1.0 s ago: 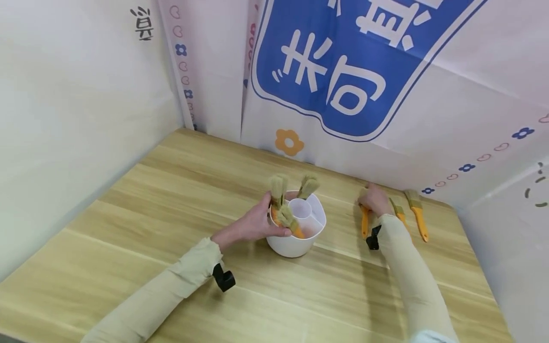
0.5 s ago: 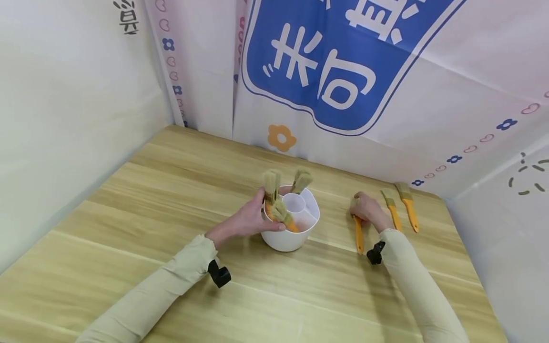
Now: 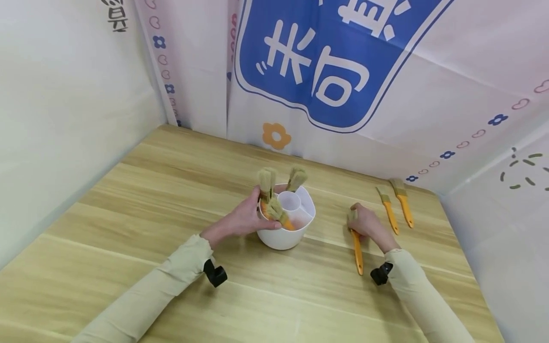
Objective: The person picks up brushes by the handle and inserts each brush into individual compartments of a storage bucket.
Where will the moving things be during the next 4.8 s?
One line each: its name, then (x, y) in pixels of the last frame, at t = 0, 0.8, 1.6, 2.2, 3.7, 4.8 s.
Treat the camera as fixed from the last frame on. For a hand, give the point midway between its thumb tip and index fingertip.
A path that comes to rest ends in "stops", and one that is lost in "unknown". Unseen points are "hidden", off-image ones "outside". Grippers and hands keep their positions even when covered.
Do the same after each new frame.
orange-handled paintbrush: (356, 241) (342, 222) (332, 196) (325, 190) (316, 215) (311, 214)
right hand: (343, 214) (337, 193) (335, 168) (326, 165) (308, 204) (356, 206)

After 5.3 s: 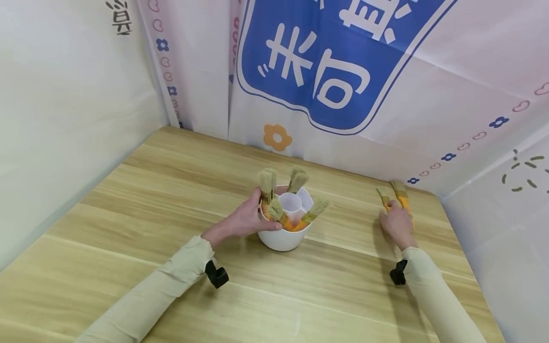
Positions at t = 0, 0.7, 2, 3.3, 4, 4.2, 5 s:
orange-handled paintbrush: (385, 202) (389, 207) (390, 226) (393, 248) (391, 252) stops
left hand: (271, 205) (264, 203) (260, 201) (267, 201) stops
right hand: (378, 208) (384, 215) (387, 232) (387, 249) (387, 254) (387, 245) (376, 231)

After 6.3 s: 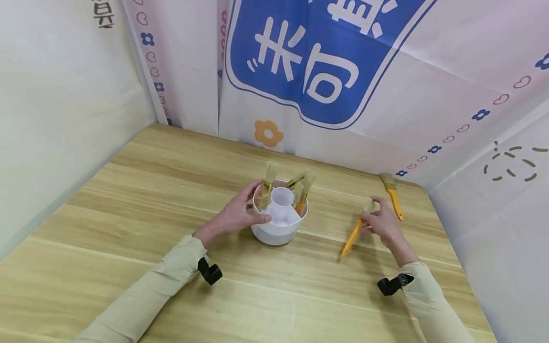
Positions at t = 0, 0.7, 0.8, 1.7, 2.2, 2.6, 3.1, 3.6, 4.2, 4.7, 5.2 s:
orange-handled paintbrush: (357, 230) (346, 222) (344, 222) (331, 214) (326, 207) (327, 193) (316, 178) (299, 171) (280, 174) hidden hidden
right hand: (359, 205) (346, 199) (345, 198) (334, 190) (332, 182) (335, 171) (325, 158) (298, 155) (266, 168) (258, 178) (259, 181)

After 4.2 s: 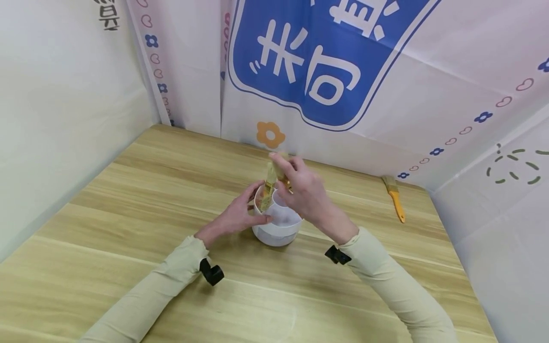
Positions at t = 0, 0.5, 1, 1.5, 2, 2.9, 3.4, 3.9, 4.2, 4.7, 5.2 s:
orange-handled paintbrush: (281, 174) hidden hidden hidden (299, 192) stops
right hand: (268, 169) (260, 179) (261, 182) (266, 181) (311, 165) (339, 188) (353, 193) (375, 198) (381, 200) (382, 206) (375, 217)

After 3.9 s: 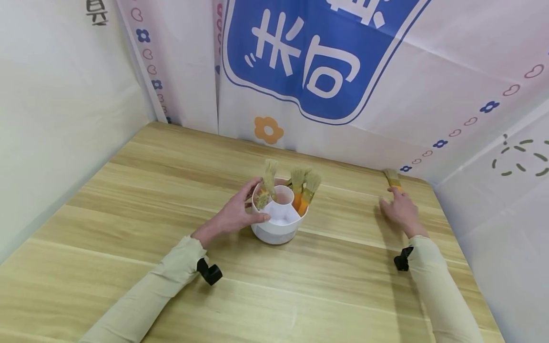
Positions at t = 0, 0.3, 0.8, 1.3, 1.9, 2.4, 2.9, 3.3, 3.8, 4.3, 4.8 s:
orange-handled paintbrush: (395, 188) (397, 191) (397, 195) (394, 204) (389, 216) (388, 219) (389, 222) (390, 221) (390, 220) (388, 226) (370, 228)
right hand: (377, 194) (383, 196) (384, 201) (376, 214) (370, 227) (377, 217) (381, 207) (382, 202) (380, 204) (378, 209) (360, 209)

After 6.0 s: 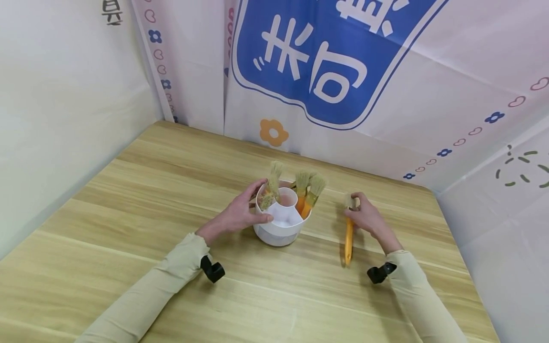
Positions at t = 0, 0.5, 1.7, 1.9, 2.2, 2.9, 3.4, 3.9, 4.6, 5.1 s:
orange-handled paintbrush: (350, 227) (342, 219) (337, 197) (337, 195) (337, 190) (330, 177) (319, 168) (300, 175) (284, 195) (286, 192)
right hand: (340, 203) (335, 194) (339, 176) (338, 174) (340, 169) (336, 154) (323, 147) (295, 167) (278, 196) (278, 192)

